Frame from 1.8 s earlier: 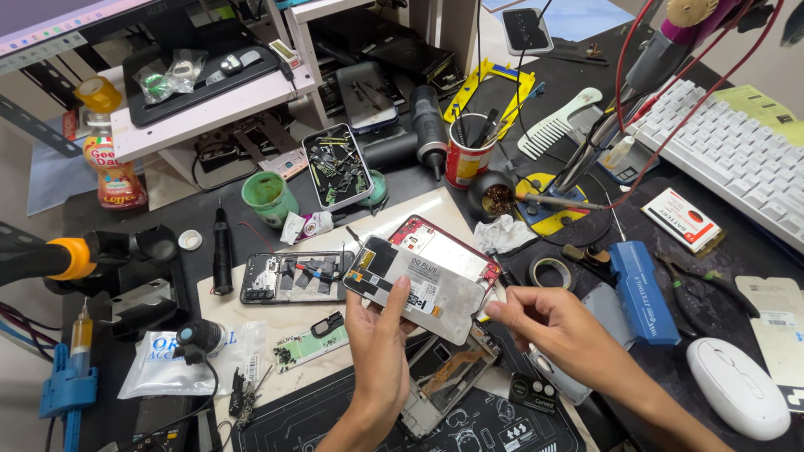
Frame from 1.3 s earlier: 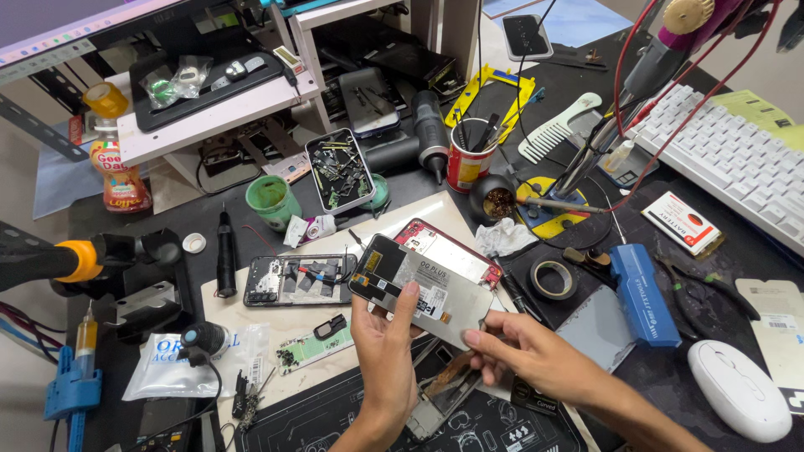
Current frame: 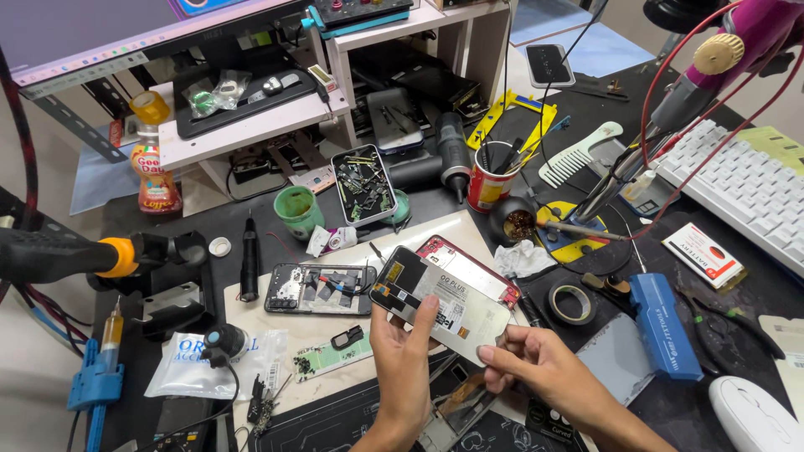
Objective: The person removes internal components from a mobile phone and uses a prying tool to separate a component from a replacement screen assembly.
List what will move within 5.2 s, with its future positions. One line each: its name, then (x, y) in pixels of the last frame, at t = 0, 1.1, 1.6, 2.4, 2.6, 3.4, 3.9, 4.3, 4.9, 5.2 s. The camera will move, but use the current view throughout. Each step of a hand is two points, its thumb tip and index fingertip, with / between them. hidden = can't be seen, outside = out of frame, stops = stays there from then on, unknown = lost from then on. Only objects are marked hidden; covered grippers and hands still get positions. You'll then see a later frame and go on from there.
replacement phone screen with silver back and flex cable: (440, 305) (507, 377) (469, 326) (575, 293) (573, 294) (582, 300) stops
grey phone mid-frame with black edges: (459, 404) (459, 404) (459, 404) (496, 378) (491, 382) (422, 402) (407, 398) (405, 399) (425, 401) (430, 396)
silver craft knife: (377, 251) (377, 251) (377, 251) (377, 251) (377, 251) (377, 251) (379, 275) (397, 270) (575, 389) (538, 415)
thin metal pry card with black and green label: (543, 418) (543, 418) (543, 418) (543, 418) (543, 418) (543, 418) (543, 418) (543, 418) (543, 418) (514, 404)
left hand: (430, 301)/(415, 280) (508, 351)/(517, 339) (472, 329)/(470, 306) (508, 419)/(483, 343) (500, 420)/(489, 345) (378, 358)/(441, 346) (368, 365)/(432, 354) (367, 366)/(429, 353) (401, 371)/(416, 337) (404, 374)/(419, 342)
right hand: (486, 353)/(480, 363) (524, 309)/(504, 327) (481, 387)/(489, 317) (573, 336)/(602, 276) (570, 337)/(596, 280) (504, 363)/(494, 338) (394, 293)/(396, 277) (400, 274)/(404, 254) (542, 371)/(528, 380) (520, 438)/(524, 410)

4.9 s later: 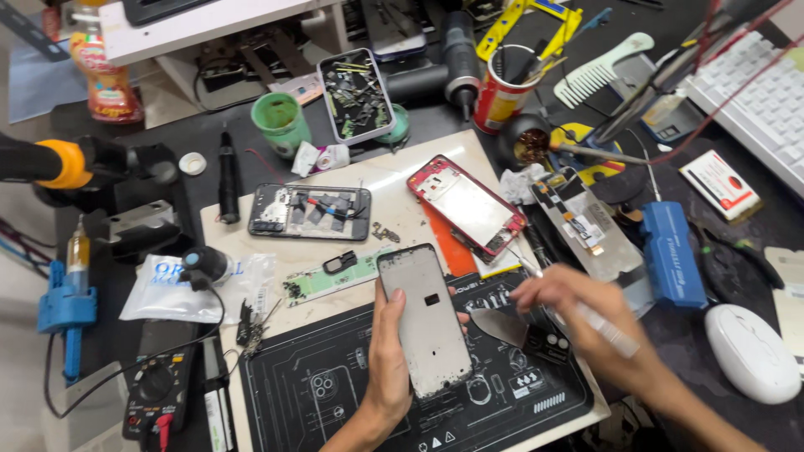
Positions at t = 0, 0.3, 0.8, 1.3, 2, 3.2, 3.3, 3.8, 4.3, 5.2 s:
grey phone mid-frame with black edges: (423, 320) (425, 315) (430, 317) (455, 312) (439, 333) (436, 326) stops
silver craft knife: (580, 308) (534, 333) (523, 347) (547, 330) (564, 362) (541, 403) (540, 403) (539, 405) (536, 404) (550, 409)
thin metal pry card with black and green label: (523, 334) (507, 325) (536, 302) stops
left hand: (396, 292)/(411, 260) (399, 295)/(414, 265) (398, 301)/(431, 276) (419, 323)/(460, 296) (442, 361)/(469, 334) (436, 357)/(462, 328) (436, 357)/(463, 329) (434, 356)/(464, 328) (428, 355)/(466, 328) (428, 352)/(465, 327)
right hand: (542, 292)/(525, 301) (513, 354)/(519, 330) (483, 352)/(505, 348) (511, 331)/(534, 337) (547, 347)/(543, 311) (518, 397)/(526, 381) (518, 396)/(525, 383) (516, 394)/(531, 391) (506, 387)/(511, 373) (516, 389)/(527, 378)

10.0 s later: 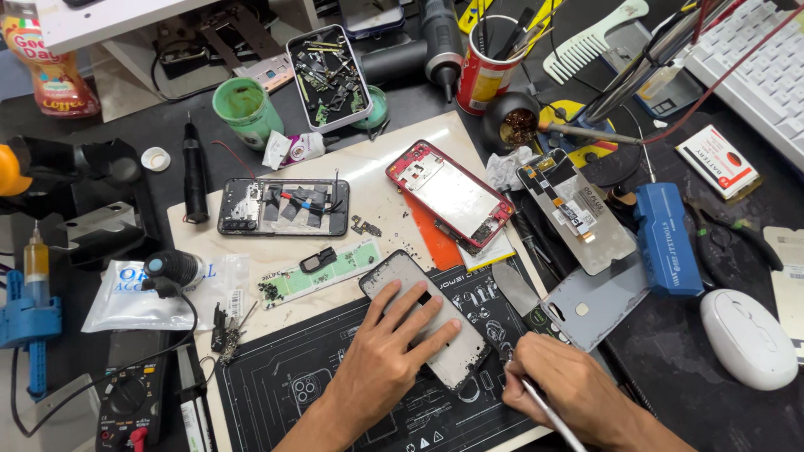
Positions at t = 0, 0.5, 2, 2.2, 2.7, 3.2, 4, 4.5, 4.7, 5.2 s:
silver craft knife: (541, 404) (566, 396) (558, 404) (558, 402) (564, 403) (561, 401) (557, 394) (544, 402) stops
right hand: (506, 381)/(518, 373) (523, 368)/(526, 349) (512, 378)/(513, 355) (511, 374)/(514, 355) (512, 372)/(515, 356) (511, 370)/(514, 353) (514, 370)/(515, 353) (512, 381)/(517, 363) (512, 384)/(518, 366) (504, 377)/(509, 358)

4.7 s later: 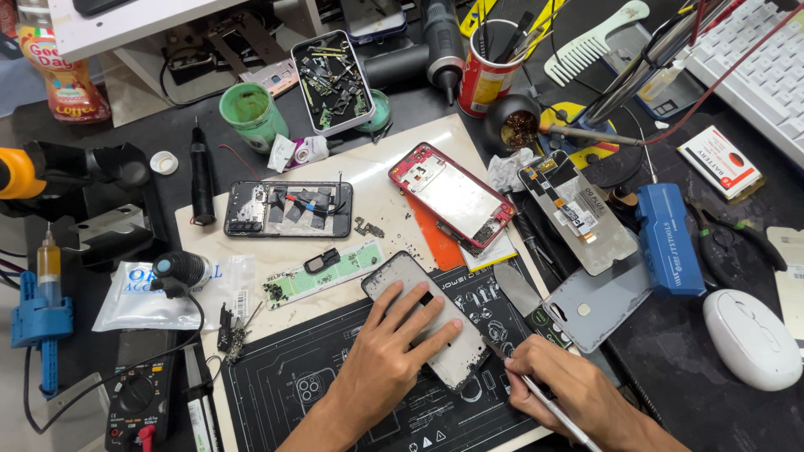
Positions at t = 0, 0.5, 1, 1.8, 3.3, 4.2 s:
silver craft knife: (544, 399) (547, 399) (546, 397) (543, 402) (518, 367) (515, 396)
left hand: (421, 348)/(457, 322) (419, 348)/(457, 322) (417, 349)/(458, 324) (415, 349)/(459, 324) (436, 356)/(463, 332) (439, 363)/(460, 340)
right hand: (512, 382)/(519, 364) (505, 374)/(510, 356) (505, 376)/(507, 356) (500, 375)/(506, 361) (482, 342)/(483, 327) (483, 365)/(482, 343)

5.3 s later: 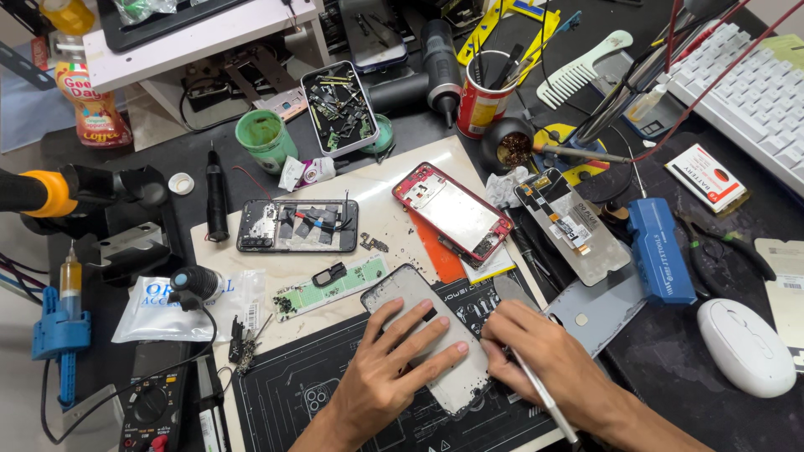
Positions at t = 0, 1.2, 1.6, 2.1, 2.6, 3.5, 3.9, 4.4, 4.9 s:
grey phone mid-frame with black edges: (427, 339) (433, 337) (431, 334) (435, 348) (440, 353) (441, 352) (434, 339) (429, 333) (427, 334)
silver craft knife: (538, 383) (624, 311) (604, 382) (564, 361) (554, 355) (553, 357) (547, 364) (556, 387) (547, 371)
left hand: (442, 369)/(464, 349) (444, 364)/(467, 348) (435, 355)/(464, 337) (451, 378)/(473, 362) (449, 384)/(476, 366) (450, 383)/(475, 362) (444, 364)/(468, 342) (435, 358)/(457, 329) (437, 355)/(453, 329)
right hand: (486, 354)/(496, 343) (580, 280)/(573, 257) (558, 351)/(554, 315) (513, 347)/(490, 356) (500, 361)/(500, 365) (495, 362)/(501, 373) (501, 340)/(502, 336) (518, 378)/(524, 361) (528, 363)/(529, 340)

